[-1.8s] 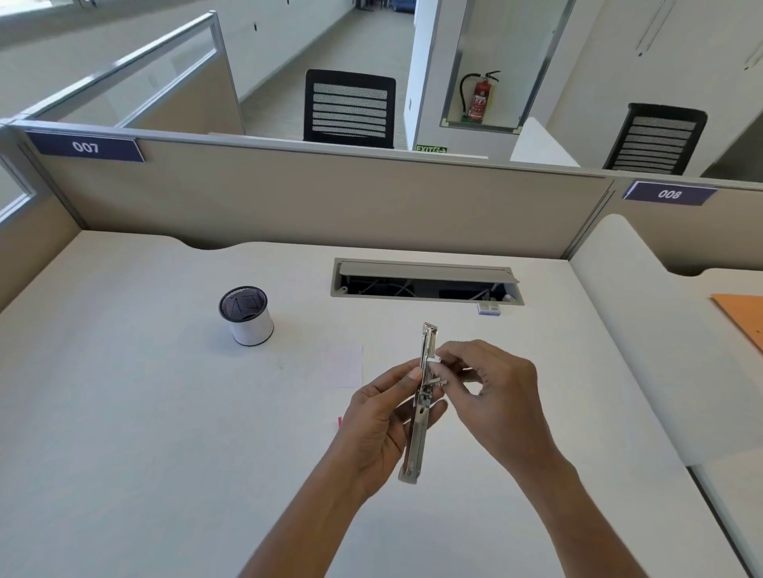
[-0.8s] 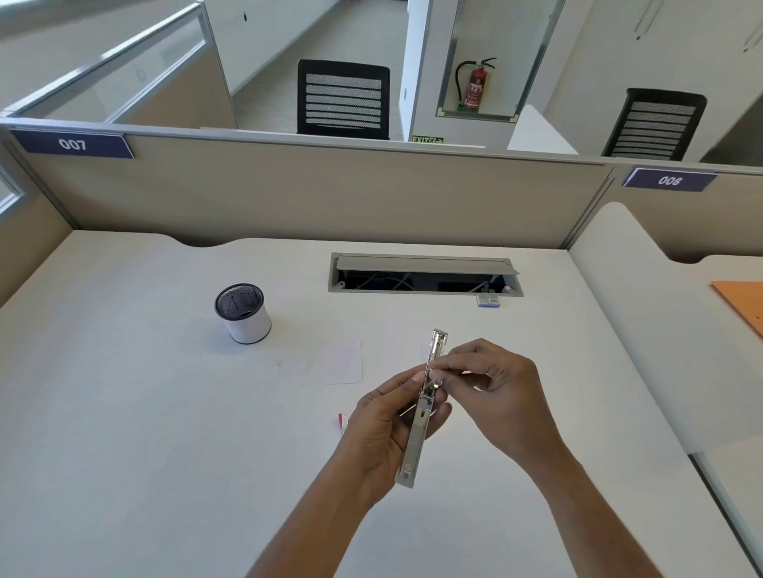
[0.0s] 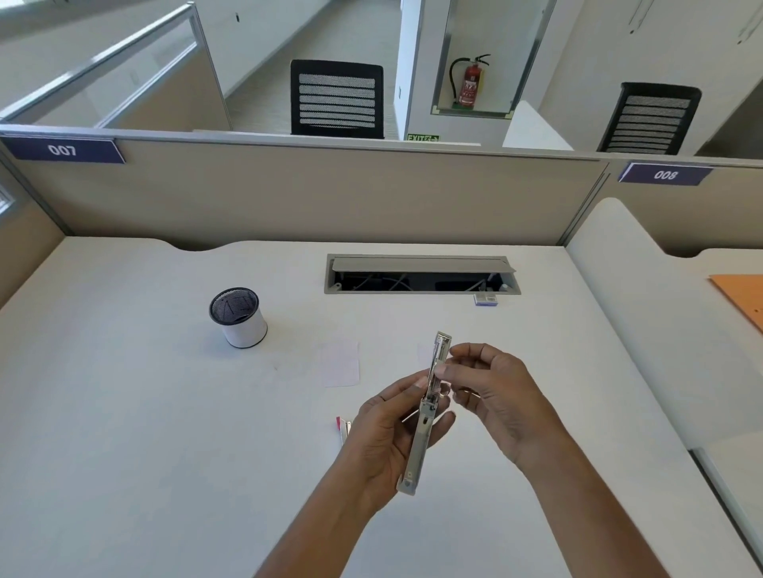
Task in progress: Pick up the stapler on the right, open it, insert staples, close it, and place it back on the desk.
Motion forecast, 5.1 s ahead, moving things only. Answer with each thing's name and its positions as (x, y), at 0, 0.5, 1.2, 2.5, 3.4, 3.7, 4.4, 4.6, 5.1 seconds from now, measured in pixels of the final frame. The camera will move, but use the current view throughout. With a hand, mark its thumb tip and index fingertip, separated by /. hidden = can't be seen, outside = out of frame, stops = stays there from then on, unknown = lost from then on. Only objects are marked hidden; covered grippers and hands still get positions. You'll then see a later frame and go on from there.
silver-grey stapler: (427, 412) (434, 417) (430, 407) (419, 393) (445, 367) (451, 365) (456, 378) stops
left hand: (431, 386)/(445, 378) (436, 391)/(448, 384) (437, 385)/(452, 375) (420, 369)/(434, 361) (432, 383)/(444, 373) (445, 383)/(451, 375) (472, 411)/(473, 388) (470, 413)/(472, 390) (464, 415)/(469, 393)
right hand: (436, 372)/(445, 354) (453, 348)/(452, 340) (444, 372)/(439, 364) (405, 478)/(403, 391) (466, 340)/(453, 337) (466, 338)/(453, 332) (458, 336)/(435, 354) (454, 340)/(436, 359) (458, 347)/(435, 363)

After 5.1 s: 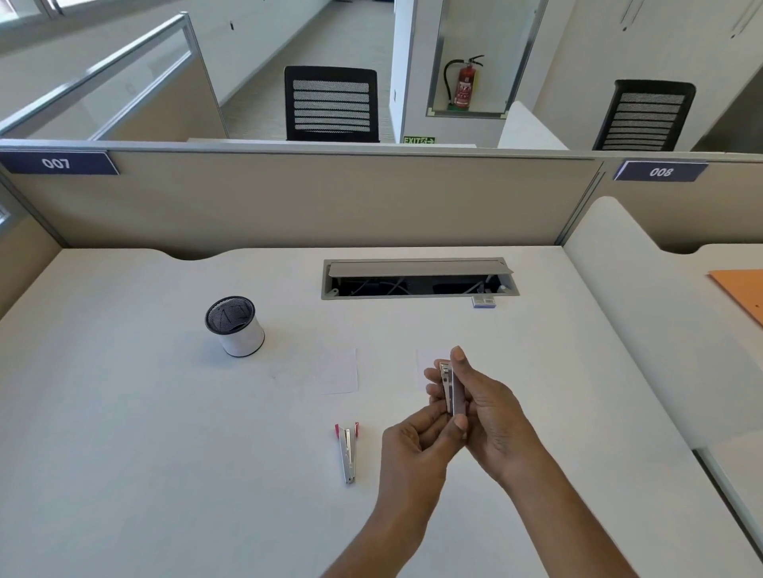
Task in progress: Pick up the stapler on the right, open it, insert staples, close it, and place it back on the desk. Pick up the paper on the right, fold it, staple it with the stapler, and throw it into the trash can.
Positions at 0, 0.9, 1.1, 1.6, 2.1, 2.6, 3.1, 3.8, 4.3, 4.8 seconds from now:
silver-grey stapler: (452, 390) (460, 422) (457, 428) (456, 430) (458, 444) stops
small white paper slip: (424, 366) (424, 366) (424, 366) (424, 366) (424, 366) (438, 355) (442, 357) (453, 333) (455, 327) (459, 348)
left hand: (461, 422)/(466, 399) (431, 433)/(434, 427) (426, 425)/(430, 420) (421, 393)/(418, 391) (422, 368)/(405, 359) (420, 366)/(408, 359) (425, 366)/(421, 365) (417, 358)/(428, 330) (435, 350)/(436, 336) (438, 351)/(432, 324)
right hand: (454, 353)/(431, 369) (446, 415)/(466, 439) (447, 420)/(460, 437) (439, 432)/(455, 438) (451, 365)/(462, 373) (439, 371)/(457, 372) (450, 366)/(458, 366) (464, 340)/(461, 333) (469, 353)/(460, 330) (470, 353)/(465, 343)

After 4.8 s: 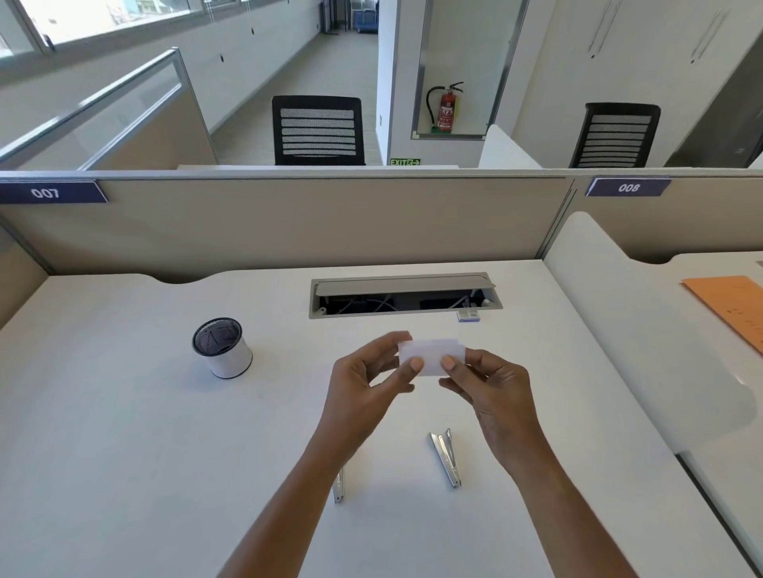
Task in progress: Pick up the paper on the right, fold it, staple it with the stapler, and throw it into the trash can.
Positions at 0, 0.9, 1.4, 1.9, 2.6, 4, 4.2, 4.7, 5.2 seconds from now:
small white paper slip: (432, 358) (428, 376) (427, 379) (425, 378) (425, 374) (430, 365) (424, 364) (414, 362) (413, 359)
left hand: (416, 362)/(410, 337) (407, 367)/(411, 352) (406, 370)/(412, 354) (404, 369)/(409, 356) (417, 382)/(396, 341) (417, 384)/(397, 345) (411, 383)/(391, 347) (396, 381)/(391, 375) (396, 376)/(391, 372)
right hand: (447, 364)/(443, 354) (444, 373)/(442, 356) (443, 374)/(440, 359) (439, 371)/(438, 359) (441, 366)/(441, 351) (434, 385)/(438, 366) (447, 386)/(454, 374) (470, 378)/(470, 378) (423, 448)/(446, 450)

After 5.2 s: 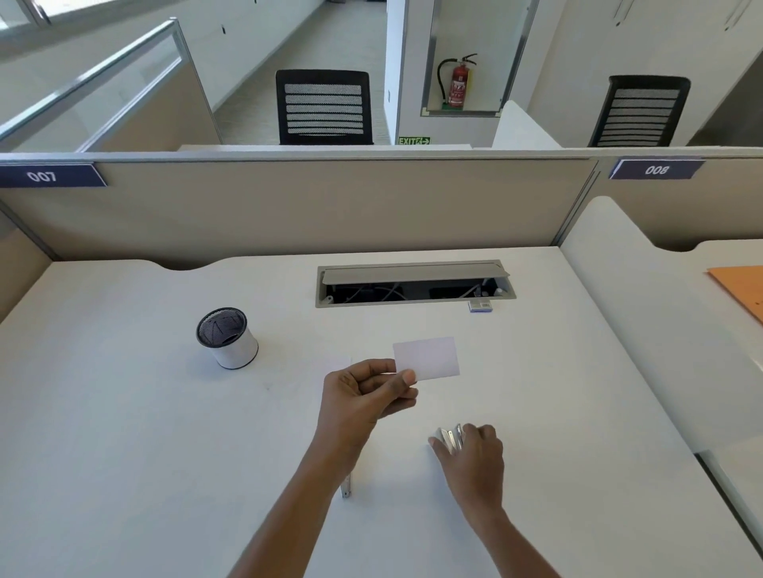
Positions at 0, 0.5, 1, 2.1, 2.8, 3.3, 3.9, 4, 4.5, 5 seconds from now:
silver-grey stapler: (452, 441) (448, 440) (434, 406) (441, 399) (446, 405) (484, 395) (463, 427) (460, 437) (456, 450) (457, 465)
small white paper slip: (426, 359) (422, 351) (424, 341) (434, 363) (440, 366) (431, 364) (404, 366) (403, 366) (398, 364) (402, 359)
left hand: (408, 377)/(401, 372) (405, 369)/(399, 364) (405, 361)/(397, 353) (418, 383)/(412, 376) (425, 385)/(420, 379) (423, 373)/(422, 366) (402, 368)/(403, 364) (402, 369)/(402, 362) (391, 366)/(396, 362) (395, 358)/(399, 352)
right hand: (432, 444)/(456, 446) (439, 428)/(443, 429) (435, 378)/(417, 373) (431, 359)/(425, 370) (434, 358)/(430, 376) (439, 377)/(448, 374) (452, 425)/(452, 431) (453, 441)/(458, 433) (448, 450)/(460, 454) (451, 363)/(424, 369)

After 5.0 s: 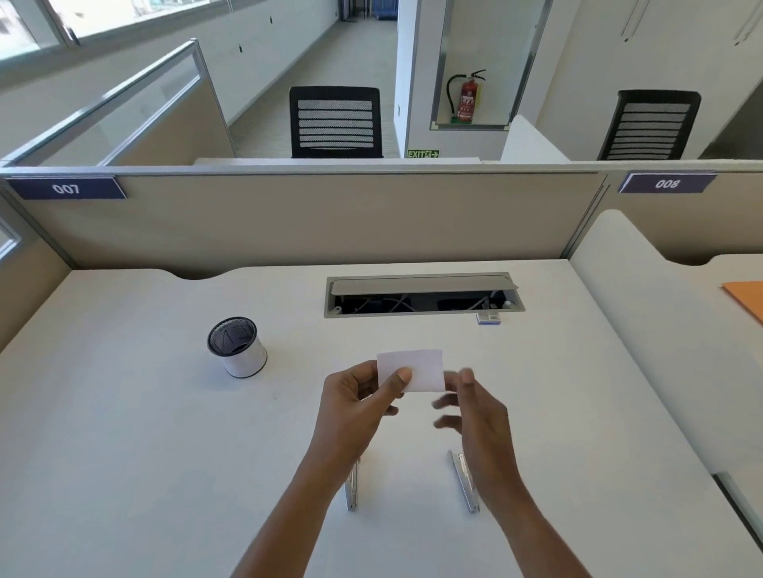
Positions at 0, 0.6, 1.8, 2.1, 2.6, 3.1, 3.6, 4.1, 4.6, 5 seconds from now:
small white paper slip: (410, 371) (432, 354) (426, 355) (431, 358) (433, 367) (402, 357) (355, 325) (289, 308) (234, 298) (225, 333)
left hand: (404, 370)/(408, 364) (434, 370)/(433, 354) (430, 355)/(430, 347) (415, 357)/(424, 353) (419, 364)/(426, 364) (387, 365)/(390, 356) (293, 352)/(297, 349) (278, 398)/(271, 389) stops
right hand: (459, 376)/(432, 381) (436, 362)/(437, 354) (448, 353)/(436, 355) (450, 358)/(441, 357) (447, 361)/(432, 369) (422, 361)/(412, 360) (380, 335)/(375, 328) (307, 312)/(305, 298) (248, 294)/(243, 280) (226, 327)/(233, 331)

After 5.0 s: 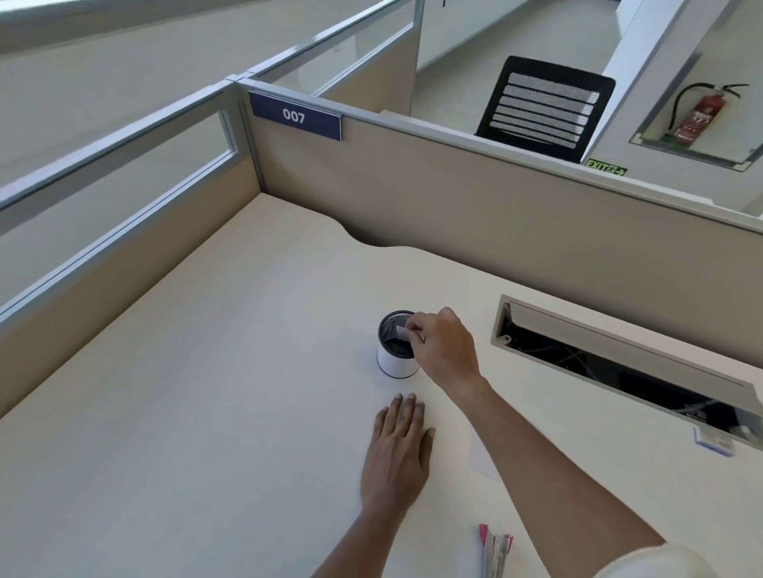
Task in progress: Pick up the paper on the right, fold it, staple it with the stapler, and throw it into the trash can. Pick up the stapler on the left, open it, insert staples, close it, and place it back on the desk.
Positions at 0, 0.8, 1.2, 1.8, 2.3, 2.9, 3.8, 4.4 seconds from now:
metal stapler with pink tips: (494, 554) (494, 554) (494, 554) (494, 554) (494, 554) (490, 566) (585, 569) outside
left hand: (427, 432)/(419, 409) (427, 432)/(417, 408) (428, 435)/(416, 408) (474, 494)/(469, 491) (487, 549)/(473, 530) (487, 563)/outside (607, 577)/(606, 553) outside
right hand: (409, 327)/(412, 333) (467, 329)/(467, 330) (574, 406)/(574, 406) (555, 543)/(558, 542) (514, 571)/(528, 555) (510, 567)/outside outside/(626, 567) outside

